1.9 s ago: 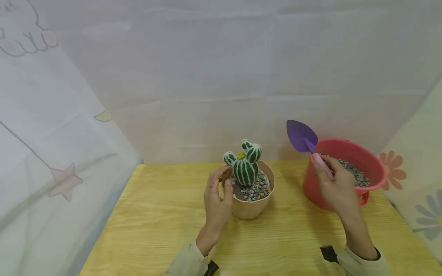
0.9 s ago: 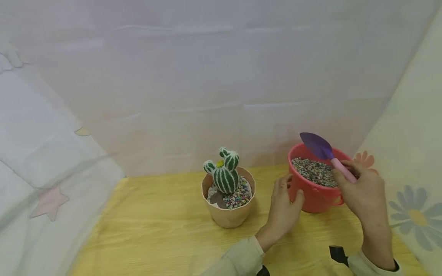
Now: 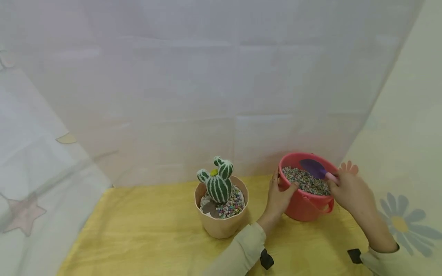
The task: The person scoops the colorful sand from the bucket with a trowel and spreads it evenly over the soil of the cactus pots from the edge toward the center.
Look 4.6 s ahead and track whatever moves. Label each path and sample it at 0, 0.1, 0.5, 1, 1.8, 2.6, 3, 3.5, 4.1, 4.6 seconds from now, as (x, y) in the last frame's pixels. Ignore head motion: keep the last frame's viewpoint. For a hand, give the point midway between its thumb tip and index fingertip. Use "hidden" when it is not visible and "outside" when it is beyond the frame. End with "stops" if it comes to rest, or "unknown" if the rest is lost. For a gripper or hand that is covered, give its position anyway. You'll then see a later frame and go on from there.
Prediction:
purple trowel with pink handle: (324, 173) (324, 173) (329, 171) (320, 175) (311, 178) (311, 179) (313, 178) (316, 179) (319, 181) hidden
left hand: (281, 174) (281, 173) (280, 171) (280, 171) (280, 170) (281, 171) (280, 172) (278, 178) (266, 197) unknown
right hand: (324, 183) (325, 181) (331, 182) (323, 181) (306, 181) (312, 181) (315, 179) (319, 181) (322, 182) unknown

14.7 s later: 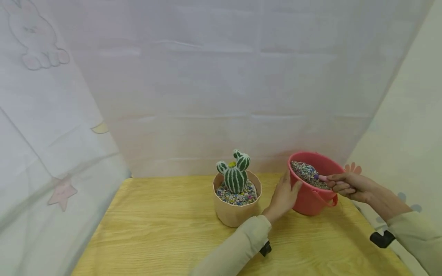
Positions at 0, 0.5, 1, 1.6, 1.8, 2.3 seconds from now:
purple trowel with pink handle: (318, 177) (318, 177) (318, 176) (311, 175) (307, 175) hidden
left hand: (289, 173) (286, 181) (285, 192) (269, 195) (265, 195) unknown
right hand: (319, 176) (319, 177) (318, 175) (311, 174) (308, 174) unknown

